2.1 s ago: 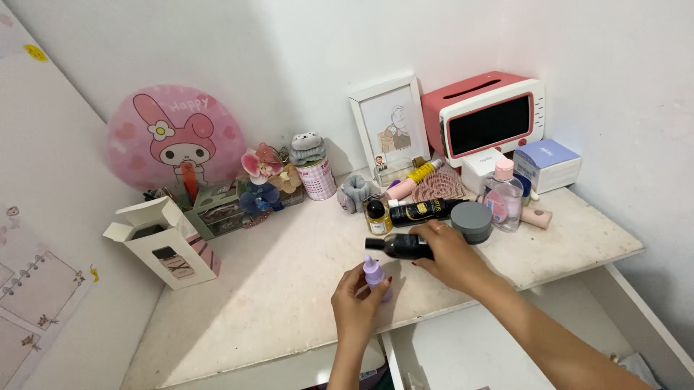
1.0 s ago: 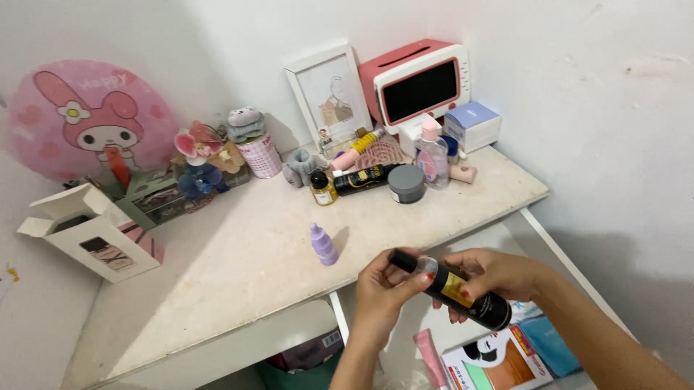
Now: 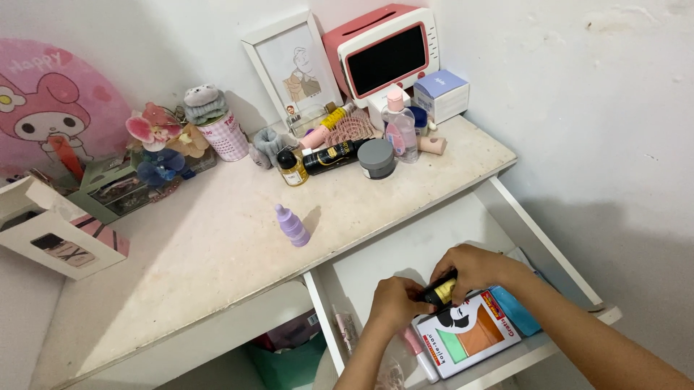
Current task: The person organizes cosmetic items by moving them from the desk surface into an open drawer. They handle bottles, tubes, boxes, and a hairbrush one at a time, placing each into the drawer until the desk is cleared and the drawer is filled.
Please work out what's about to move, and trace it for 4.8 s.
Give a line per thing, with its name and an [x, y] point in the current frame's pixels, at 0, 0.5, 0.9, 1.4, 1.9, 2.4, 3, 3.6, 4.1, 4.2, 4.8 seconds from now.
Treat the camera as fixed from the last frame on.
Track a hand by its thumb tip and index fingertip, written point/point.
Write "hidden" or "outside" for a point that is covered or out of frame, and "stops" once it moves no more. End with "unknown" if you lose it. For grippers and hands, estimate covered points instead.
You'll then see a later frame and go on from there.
black spray bottle with gold label: [441, 291] [437, 297] [440, 296] [441, 297] [437, 298] [416, 313] stops
small purple spray bottle: [292, 225] [292, 225] [292, 225] [292, 225] [292, 225] [292, 225] [293, 227] [366, 269] [401, 317] [404, 333] [410, 370]
pink tube with white cap: [420, 352] [420, 352] [420, 352] [420, 352] [420, 352] [420, 352] [420, 352] [420, 352] [409, 352] [424, 369] [426, 372]
left hand: [433, 312]/[426, 295] [424, 318]/[422, 300] [382, 312]/[382, 294] [423, 304]/[420, 280] [422, 309]/[429, 287] [405, 297]/[408, 280] [306, 240]/[283, 221] [378, 287]/[367, 273] [388, 327]/[388, 320] [389, 334]/[390, 315] [373, 324]/[383, 306]
right hand: [460, 306]/[433, 287] [451, 314]/[430, 292] [499, 260]/[484, 261] [497, 278]/[498, 269] [498, 277]/[491, 273] [453, 256]/[449, 254] [331, 245]/[322, 227] [372, 305]/[353, 252] [417, 344]/[382, 282] [420, 359]/[383, 304] [398, 356]/[393, 334]

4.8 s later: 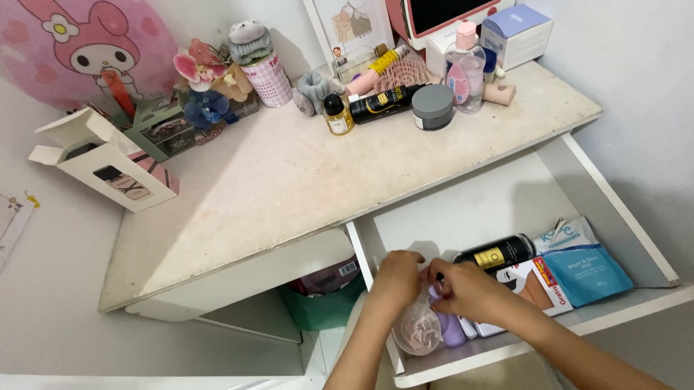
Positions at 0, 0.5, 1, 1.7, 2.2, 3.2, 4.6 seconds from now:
black spray bottle with gold label: [491, 257] [491, 257] [491, 257] [491, 257] [526, 244] [488, 247] [486, 260]
pink tube with white cap: [467, 327] [467, 327] [467, 327] [466, 323] [456, 298] stops
left hand: [413, 276]/[423, 260] [410, 336]/[426, 307] [407, 330]/[423, 305] [424, 316]/[422, 308] [426, 325]/[421, 303] [426, 300]/[424, 292] [333, 148]/[306, 127]
right hand: [437, 308]/[433, 287] [450, 305]/[435, 298] [450, 303]/[433, 301] [443, 297]/[426, 299] [451, 260]/[438, 253] [522, 260]/[485, 238] [413, 148]/[403, 137]

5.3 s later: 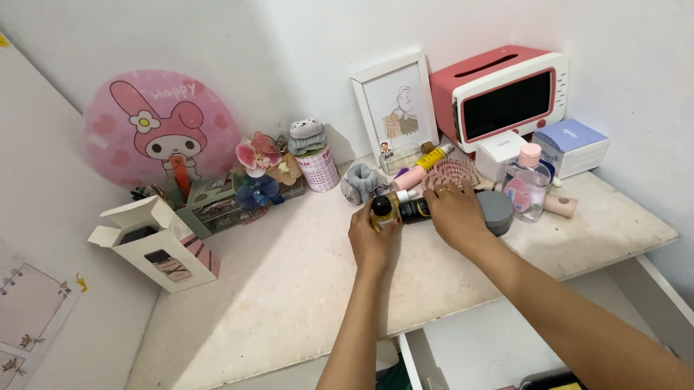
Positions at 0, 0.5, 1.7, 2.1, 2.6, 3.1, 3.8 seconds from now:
black pump bottle: [421, 209] [435, 252] [605, 371] [560, 354] [545, 355] [584, 381] [584, 381]
small yellow bottle with black cap: [382, 213] [373, 264] outside outside outside outside outside
amber serum bottle with white dropper: [404, 196] [404, 196] [404, 196] [404, 196] [404, 196] [459, 349] [439, 360]
left hand: [398, 223]/[375, 199] [392, 281]/[362, 251] outside/[491, 378] outside/[483, 388] outside outside/[486, 380] [440, 378]/[440, 364]
right hand: [442, 211]/[429, 194] [453, 253]/[428, 234] outside/[605, 362] [587, 367]/[534, 339] [555, 364]/[510, 326] [479, 339]/[468, 331] [448, 376]/[426, 342]

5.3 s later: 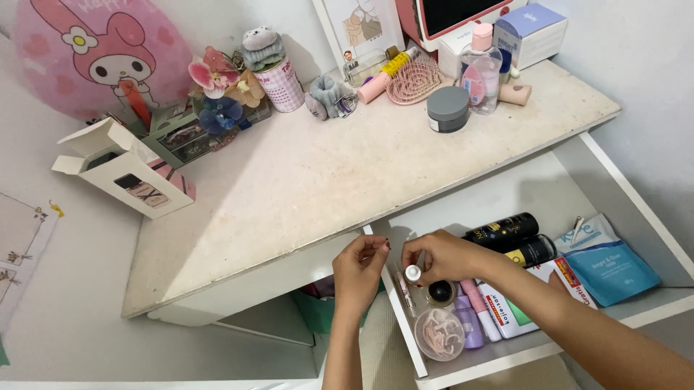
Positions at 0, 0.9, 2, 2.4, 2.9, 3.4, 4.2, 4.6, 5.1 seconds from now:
round gray jar: [448, 108] [448, 108] [448, 108] [448, 108] [448, 108] [440, 104] [477, 146] [556, 199] [560, 201]
left hand: [386, 246]/[385, 241] [384, 246]/[385, 241] [396, 250]/[396, 244] [392, 244]/[395, 242] [399, 187]/[399, 181] [444, 124]/[418, 87] [486, 168]/[460, 133] [567, 227]/[543, 182] [553, 239]/[527, 210]
right hand: [422, 285]/[408, 271] [399, 254]/[398, 241] [399, 257]/[400, 237] [400, 255]/[397, 246] [430, 210]/[426, 198] [454, 133]/[449, 100] [468, 163]/[479, 137] [538, 222]/[545, 181] [554, 217]/[557, 180]

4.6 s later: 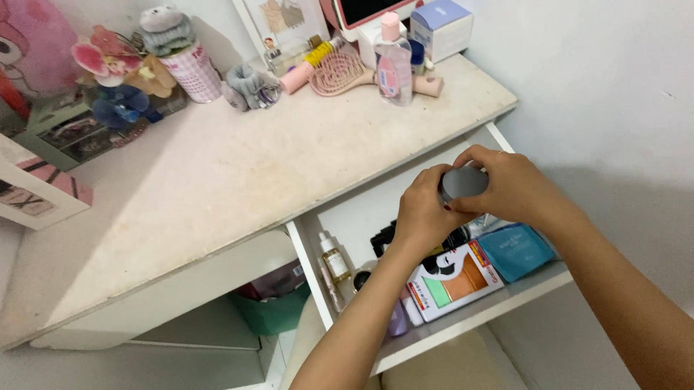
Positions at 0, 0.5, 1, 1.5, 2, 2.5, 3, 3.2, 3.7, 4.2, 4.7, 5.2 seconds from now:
round gray jar: [463, 187] [472, 189] [464, 205] [474, 207] stops
clear baby oil bottle with pink cap: [393, 63] [393, 63] [393, 63] [398, 66] [396, 74] [399, 179] [457, 274] [464, 288] [465, 296] [458, 306] stops
left hand: [473, 214]/[453, 171] [467, 225]/[445, 199] [466, 231]/[453, 196] [409, 90]/[366, 65] [412, 61]/[378, 43] [396, 180]/[371, 155] [442, 317]/[444, 259] [454, 329]/[444, 278] [450, 330]/[443, 284] [456, 288]/[447, 255] [389, 91]/[381, 65] [414, 79]/[393, 39]
right hand: [449, 210]/[455, 170] [468, 204]/[470, 169] [463, 230]/[457, 190] [433, 114]/[439, 91] [406, 104]/[409, 84] [426, 172]/[407, 167] [475, 270]/[454, 257] [482, 290]/[459, 271] [476, 289]/[465, 276] [468, 264]/[461, 240] [423, 80]/[425, 53] [409, 63]/[414, 35]

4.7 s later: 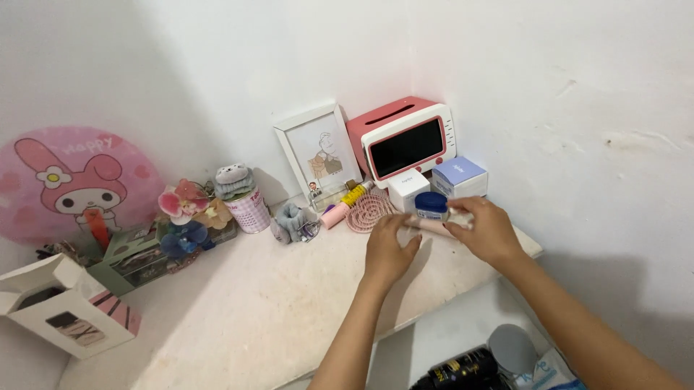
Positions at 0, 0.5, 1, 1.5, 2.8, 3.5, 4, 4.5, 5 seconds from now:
Vaseline jar with blue lid: [432, 206] [433, 200] [436, 215] [445, 254] outside outside hidden hidden hidden
small pink bottle with white tip: [452, 213] [452, 213] [452, 213] [452, 213] [452, 213] [452, 213] [452, 213] [449, 201] [461, 197]
left hand: [419, 238]/[410, 215] [439, 227]/[419, 193] [447, 232]/[423, 198] [443, 256]/[443, 238] outside outside [390, 262]/[387, 248] [422, 197]/[411, 170] [421, 204]/[409, 178]
right hand: [447, 227]/[447, 205] [434, 211]/[436, 191] [429, 223]/[441, 201] [451, 257]/[447, 227] outside outside [459, 248]/[456, 232] [451, 210]/[458, 208] [469, 203]/[474, 201]

